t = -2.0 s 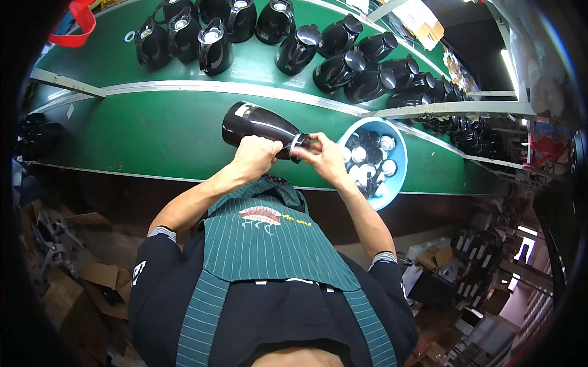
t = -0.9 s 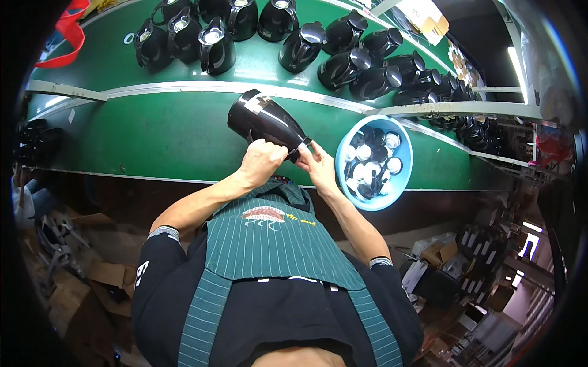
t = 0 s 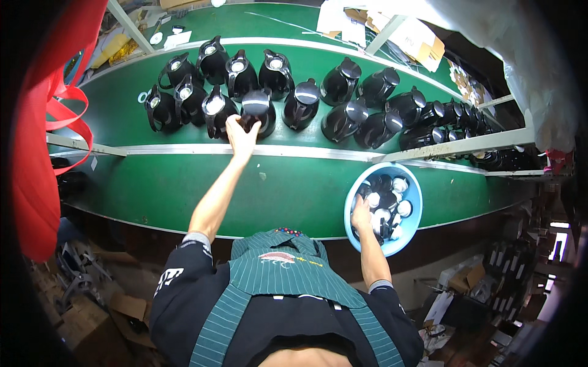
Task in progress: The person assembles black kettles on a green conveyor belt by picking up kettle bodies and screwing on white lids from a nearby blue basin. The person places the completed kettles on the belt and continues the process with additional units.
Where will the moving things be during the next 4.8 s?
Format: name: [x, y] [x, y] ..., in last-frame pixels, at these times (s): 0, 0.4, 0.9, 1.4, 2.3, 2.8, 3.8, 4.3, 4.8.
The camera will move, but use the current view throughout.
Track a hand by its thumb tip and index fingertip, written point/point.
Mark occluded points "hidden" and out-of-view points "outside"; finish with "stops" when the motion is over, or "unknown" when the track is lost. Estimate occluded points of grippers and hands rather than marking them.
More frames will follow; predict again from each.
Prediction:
black kettle: [276, 74] [276, 72] [290, 84] [259, 166] [256, 158] [294, 154] [300, 82] stops
black kettle: [219, 112] [219, 112] [219, 112] [219, 112] [219, 112] [219, 112] [223, 116] [216, 171] [232, 194]
black and white kettle lid: hidden hidden [374, 177] [294, 181] [291, 189] [304, 156] [306, 67] stops
black and white kettle lid: hidden hidden hidden hidden hidden hidden [376, 219] [379, 210] [256, 191]
left hand: [258, 122]/[240, 115] [301, 75]/[298, 83] [287, 110]/[279, 95] [274, 190]/[271, 177] [272, 194]/[275, 192] [294, 171]/[288, 162] [229, 121]/[216, 125] [224, 185]/[213, 181] [251, 206]/[244, 198]
right hand: [352, 213]/[360, 196] [356, 206]/[357, 196] [363, 187]/[379, 182] [305, 196]/[292, 167] [298, 176]/[287, 187] [318, 174]/[289, 181] [355, 217]/[372, 210] [370, 213]/[381, 203] [267, 208]/[253, 176]

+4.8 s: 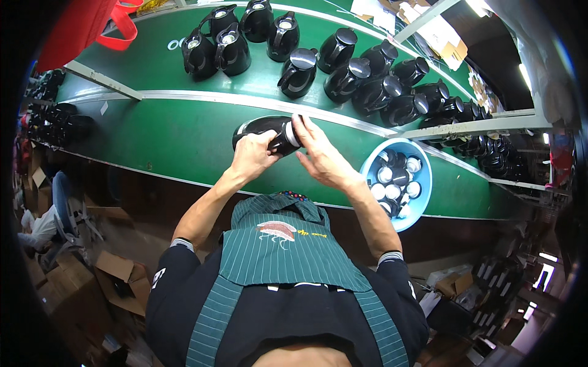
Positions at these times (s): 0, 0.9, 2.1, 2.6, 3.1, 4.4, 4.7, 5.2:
black kettle: [266, 135] [279, 129] [268, 133] [256, 86] [259, 68] stops
black kettle: [283, 37] [283, 37] [283, 37] [283, 37] [283, 37] [307, 98] [314, 117] [286, 127]
black and white kettle lid: [294, 134] [312, 140] [299, 158] [268, 85] [259, 52] stops
black and white kettle lid: hidden hidden hidden hidden [379, 178] [387, 163] [385, 148] [322, 147]
left hand: [281, 153]/[274, 144] [287, 153]/[289, 143] [288, 159]/[287, 158] [264, 104]/[258, 95] [262, 71]/[245, 61] [292, 122]/[286, 99] [293, 148]/[294, 130] [289, 152]/[291, 141]
right hand: [300, 154]/[295, 117] [321, 137]/[321, 161] [309, 144]/[303, 152] [341, 144]/[338, 143] [359, 191]/[372, 184] [377, 163]/[391, 160] [384, 152]/[390, 135] [309, 164]/[327, 123]

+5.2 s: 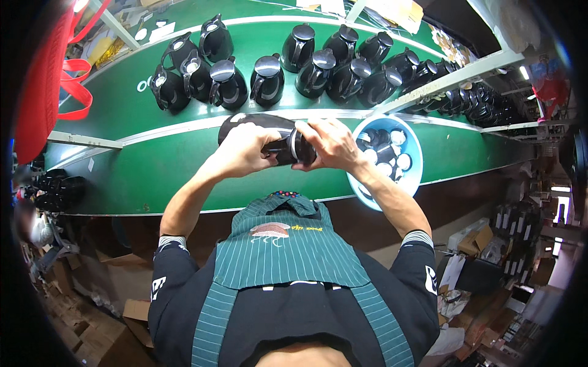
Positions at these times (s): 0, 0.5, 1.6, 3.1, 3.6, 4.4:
black kettle: [262, 138] [255, 137] [262, 234] [93, 314] [49, 282] [44, 237]
black and white kettle lid: [301, 147] [299, 132] [302, 178] [133, 257] [99, 218] [82, 207]
left hand: [272, 160]/[271, 149] [276, 151]/[270, 142] [267, 248]/[248, 247] [105, 300]/[111, 309] [62, 278]/[65, 281] [47, 241]/[50, 236]
right hand: [294, 166]/[300, 123] [283, 150]/[304, 115] [298, 159]/[288, 156] [125, 251]/[136, 258] [93, 211]/[102, 220] [78, 201]/[85, 206]

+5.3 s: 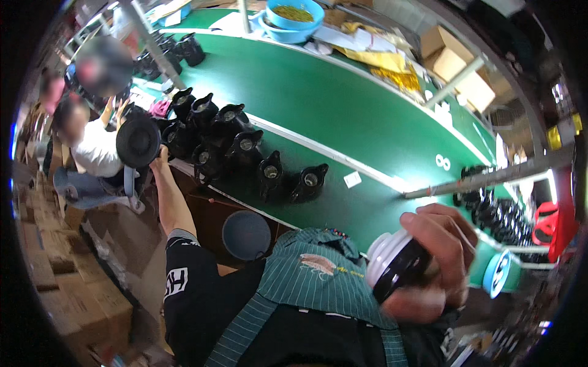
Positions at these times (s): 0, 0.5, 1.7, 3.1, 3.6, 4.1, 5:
black kettle: [140, 139] [130, 139] [88, 95] hidden hidden hidden hidden
black kettle: [481, 195] [481, 195] [481, 195] [481, 195] [481, 195] [491, 216] [516, 247]
black and white kettle lid: [400, 266] [367, 265] [410, 185] [432, 346] [457, 325] [494, 276] [517, 250]
left hand: [149, 145]/[148, 149] [138, 141]/[138, 144] [141, 132]/[152, 124] [446, 321]/[438, 320] [472, 208]/[465, 199] [488, 219]/[485, 216] [509, 256]/[512, 252]
right hand: [355, 281]/[401, 243] [376, 289]/[437, 201] [396, 201]/[401, 147] [438, 347]/[432, 343] [455, 326]/[462, 322] [493, 283]/[497, 270] [516, 247]/[510, 248]

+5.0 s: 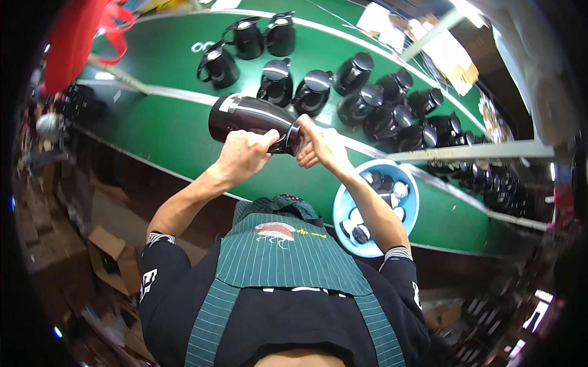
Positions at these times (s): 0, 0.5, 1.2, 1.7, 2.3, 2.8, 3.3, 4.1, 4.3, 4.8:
black kettle: [253, 121] [283, 92] [323, 35] [331, 69] [325, 62] stops
black kettle: [280, 35] [280, 35] [280, 35] [280, 35] [268, 83] [254, 155] [256, 174] [254, 174] [255, 175] [244, 165]
black and white kettle lid: [296, 138] [321, 130] [332, 21] [337, 59] [333, 49] stops
black and white kettle lid: hidden hidden [381, 199] [373, 207] [380, 200] [322, 156] [301, 160] [301, 171] [303, 173] [287, 176]
left hand: [268, 153]/[270, 139] [289, 134]/[295, 132] [328, 41]/[317, 39] [322, 57]/[314, 63] [283, 29]/[274, 23] [272, 158]/[266, 143] [283, 178]/[277, 170] [283, 184]/[281, 173] [279, 186]/[283, 175] [266, 183]/[276, 167]
right hand: [298, 130]/[297, 138] [306, 143]/[327, 114] [369, 195]/[391, 193] [359, 209]/[377, 201] [370, 199]/[385, 194] [308, 161]/[329, 137] [286, 171]/[300, 142] [297, 186]/[299, 149] [298, 191]/[299, 159] [288, 194]/[287, 158]

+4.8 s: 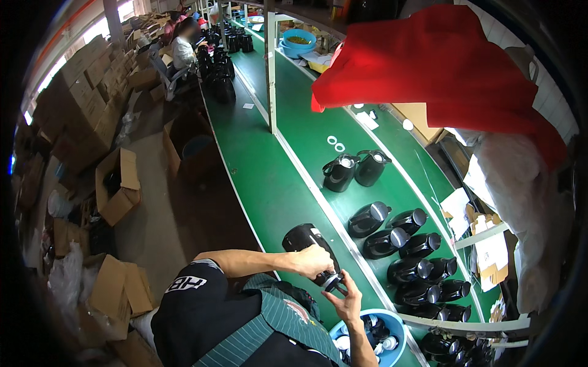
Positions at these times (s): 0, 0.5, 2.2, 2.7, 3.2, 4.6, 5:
black kettle: [311, 252] [291, 260] [298, 251] [290, 262] [293, 252] [322, 241] [321, 241]
black and white kettle lid: [333, 282] [320, 283] [325, 275] [314, 280] [315, 280] [337, 261] [358, 247]
left hand: [314, 275]/[329, 271] [301, 280]/[309, 272] [305, 272]/[312, 266] [294, 278]/[302, 269] [306, 272]/[308, 271] [316, 255]/[320, 245] [317, 250]/[320, 239]
right hand: [323, 293]/[342, 270] [317, 297]/[325, 272] [313, 284]/[330, 265] [314, 294]/[314, 278] [325, 274]/[315, 281] [340, 276]/[338, 258] [352, 263]/[375, 239]

